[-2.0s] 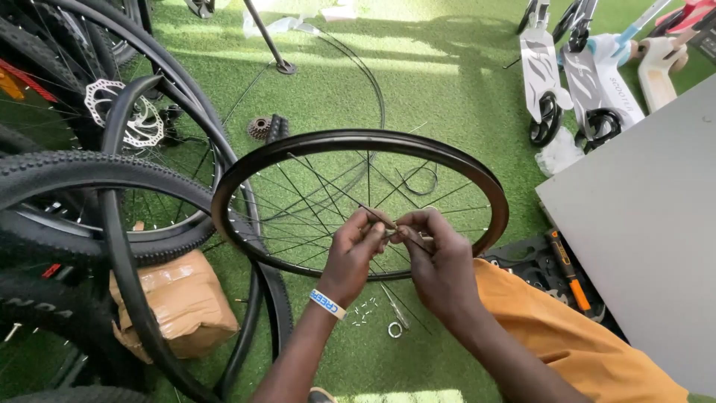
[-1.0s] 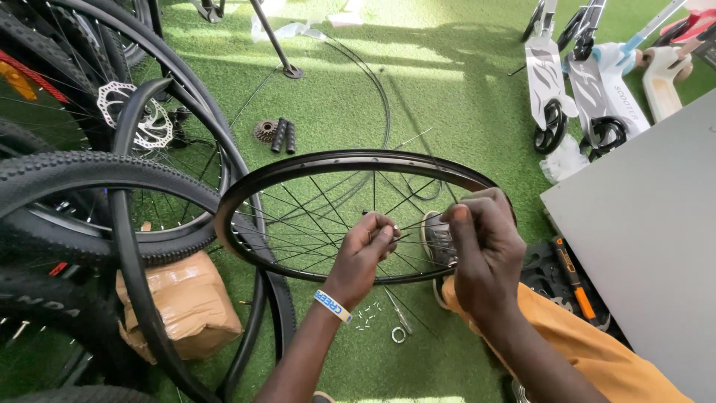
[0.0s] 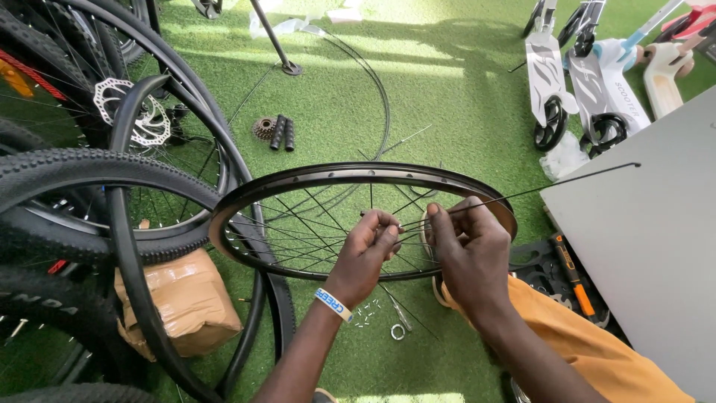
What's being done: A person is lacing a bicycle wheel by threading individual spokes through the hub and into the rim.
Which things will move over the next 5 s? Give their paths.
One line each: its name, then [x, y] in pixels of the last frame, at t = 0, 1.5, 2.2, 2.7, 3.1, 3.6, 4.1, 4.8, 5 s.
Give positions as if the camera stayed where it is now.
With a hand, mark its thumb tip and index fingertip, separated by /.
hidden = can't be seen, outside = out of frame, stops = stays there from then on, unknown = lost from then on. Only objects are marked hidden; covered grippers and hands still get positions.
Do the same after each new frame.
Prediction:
long black spoke: [518, 195] [563, 97] [557, 96] [546, 80] [557, 78] [546, 70] [530, 74] [507, 74] [507, 75]
small silver spoke nipple: [399, 228] [413, 155] [406, 173] [403, 178] [412, 177] hidden hidden hidden hidden
left hand: [391, 229]/[399, 228] [378, 213]/[385, 219] [377, 208]/[356, 202] [379, 208]/[363, 218] [376, 214]/[376, 220] [385, 206]/[393, 212] [380, 209]/[393, 206] [378, 210]/[394, 206] [379, 211]/[395, 198]
right hand: [432, 208]/[437, 225] [497, 108]/[465, 133] [466, 128]/[439, 151] [449, 127]/[426, 157] [463, 126]/[448, 151] [452, 131]/[432, 160] [431, 142]/[421, 166] [433, 133]/[417, 166] [435, 133]/[419, 163]

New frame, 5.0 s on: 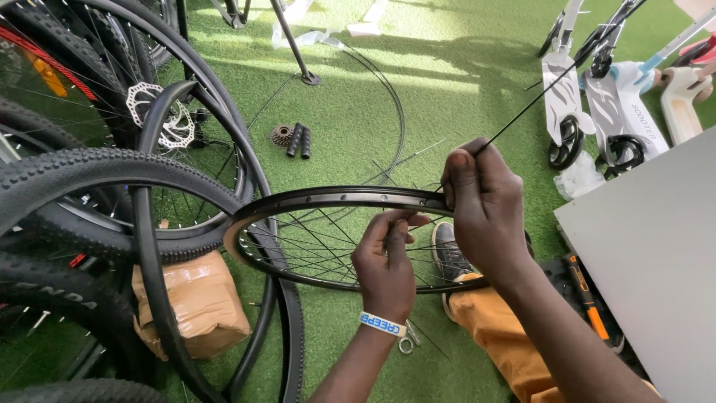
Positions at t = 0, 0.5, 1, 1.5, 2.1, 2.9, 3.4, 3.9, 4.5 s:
long black spoke: [535, 100] [521, 101] [525, 100] [503, 102] [525, 96] [483, 88] [487, 92] stops
left hand: [398, 224]/[415, 213] [402, 222]/[419, 212] [413, 225]/[420, 213] stops
right hand: [460, 152]/[442, 180] [452, 154]/[441, 181] [439, 157]/[446, 188] [421, 165]/[443, 195] [429, 172]/[445, 199] [420, 168]/[437, 183] [423, 170]/[442, 188] [418, 170]/[433, 176] [420, 173]/[433, 166]

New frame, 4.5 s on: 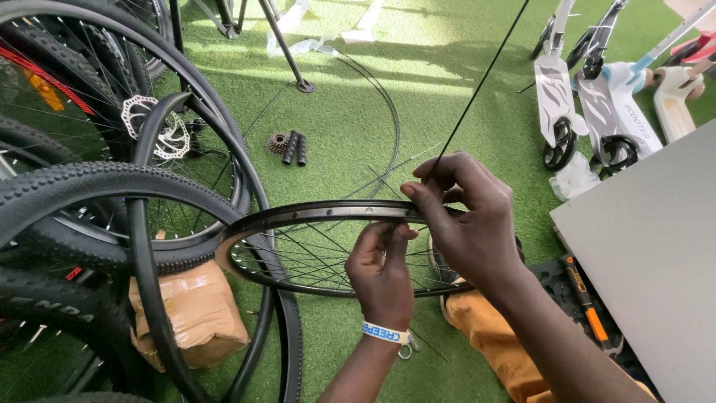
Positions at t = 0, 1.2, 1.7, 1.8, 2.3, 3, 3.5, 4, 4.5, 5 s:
black spoked bicycle wheel without tire: [368, 247] [366, 248] [366, 248] [366, 248] [367, 248] [370, 248] [368, 246] [365, 247] [349, 237] [350, 237]
long black spoke: [472, 98] [474, 100] [472, 101] [484, 104] [486, 103] [516, 111] [537, 105] [531, 109] [481, 183] hidden
left hand: [405, 227]/[406, 224] [402, 227]/[399, 223] [404, 226]/[408, 220] [402, 226]/[399, 220] [393, 227]/[401, 215] [400, 229]/[414, 229] [389, 232]/[397, 227] [404, 228]/[381, 249] [357, 205]/[336, 216] [358, 207]/[354, 205]
right hand: [406, 181]/[418, 174] [406, 180]/[415, 167] [421, 182]/[406, 169] [418, 182]/[428, 165] [434, 176]/[417, 166] [457, 170]/[442, 145] [476, 158]/[461, 157] [470, 164]/[458, 163] [432, 249]/[416, 250] [380, 338]/[384, 363]

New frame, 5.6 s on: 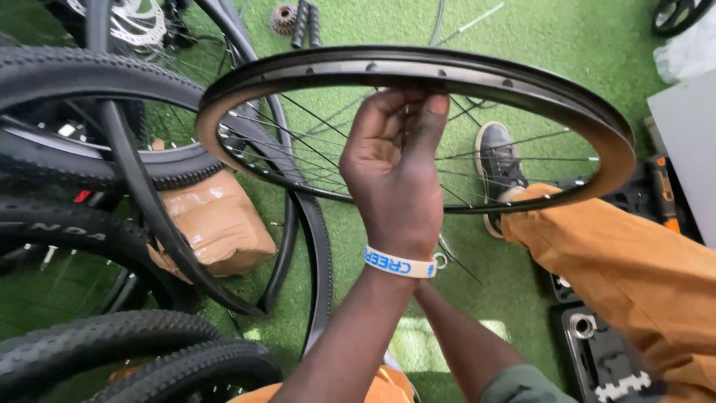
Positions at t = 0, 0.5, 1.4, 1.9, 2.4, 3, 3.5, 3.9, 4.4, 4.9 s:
black spoked bicycle wheel without tire: [414, 132] [409, 138] [386, 154] [397, 152] [407, 155] [401, 157] stops
long black spoke: hidden hidden hidden hidden [505, 163] outside outside outside outside outside
small silver spoke nipple: hidden hidden hidden [426, 104] [448, 115] [457, 123] [462, 125] [463, 125] [452, 120] [451, 122]
left hand: [445, 105]/[427, 97] [440, 114]/[448, 113] [413, 100]/[436, 93] [421, 121]/[432, 112] [442, 124]/[461, 117] [452, 124]/[466, 118] [458, 126]/[465, 120] [458, 128]/[463, 121] [446, 122]/[457, 115] [444, 121]/[458, 114]

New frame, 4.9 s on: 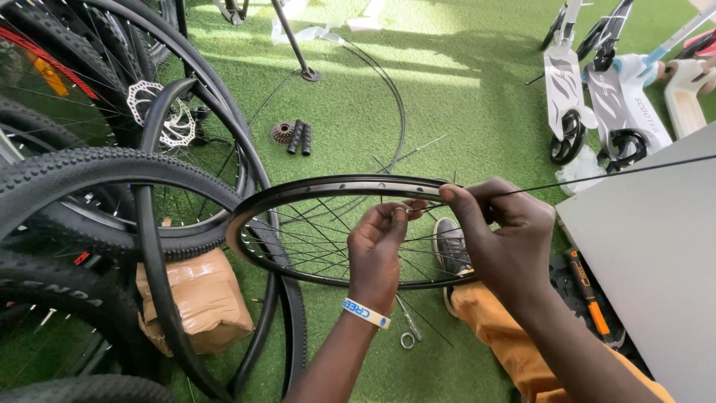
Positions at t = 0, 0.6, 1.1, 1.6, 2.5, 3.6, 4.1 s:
long black spoke: [568, 182] [569, 186] [555, 187] [542, 190] [553, 192] [486, 68] [422, 58]
small silver spoke nipple: [407, 210] [407, 211] [400, 209] [394, 211] [401, 208] [380, 177] [373, 198]
left hand: [403, 210]/[411, 206] [406, 210]/[411, 206] [394, 205]/[405, 203] [385, 203]/[395, 210] [397, 208]/[403, 203] [379, 215]/[382, 212] [400, 213]/[400, 208]
right hand: [445, 185]/[452, 206] [449, 183]/[458, 213] [444, 194]/[445, 204] [445, 201]/[440, 207] [450, 198]/[447, 199] [411, 129]/[399, 151] [376, 151]/[377, 167]

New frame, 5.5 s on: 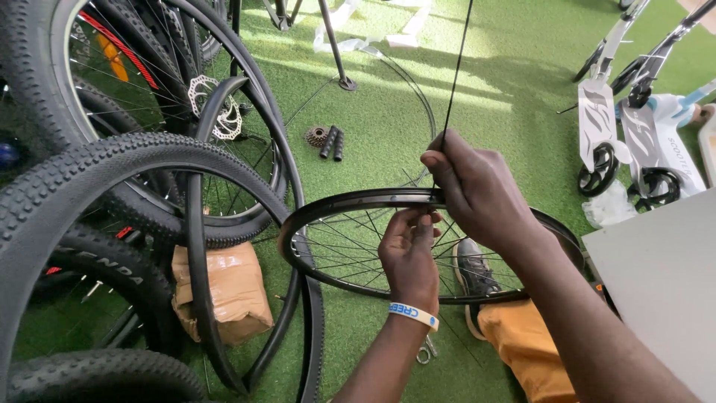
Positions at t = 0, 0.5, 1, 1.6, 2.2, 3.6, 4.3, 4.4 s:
black spoked bicycle wheel without tire: [430, 247] [432, 247] [424, 246] [413, 243] stops
long black spoke: [456, 73] [428, 72] [466, 79] [545, 103] [539, 100] [543, 102] stops
left hand: [426, 217]/[430, 211] [432, 218]/[429, 211] [431, 217]/[428, 211] [449, 225]/[450, 217] [459, 229]/[458, 222] [455, 227]/[457, 218] [462, 232]/[459, 220] [461, 229]/[459, 221]
right hand: [429, 159]/[432, 170] [412, 168]/[430, 178] [432, 166]/[443, 181] [458, 177]/[483, 208] [461, 187]/[488, 214] [458, 190]/[472, 202] [462, 187]/[490, 207] [462, 186]/[483, 205]

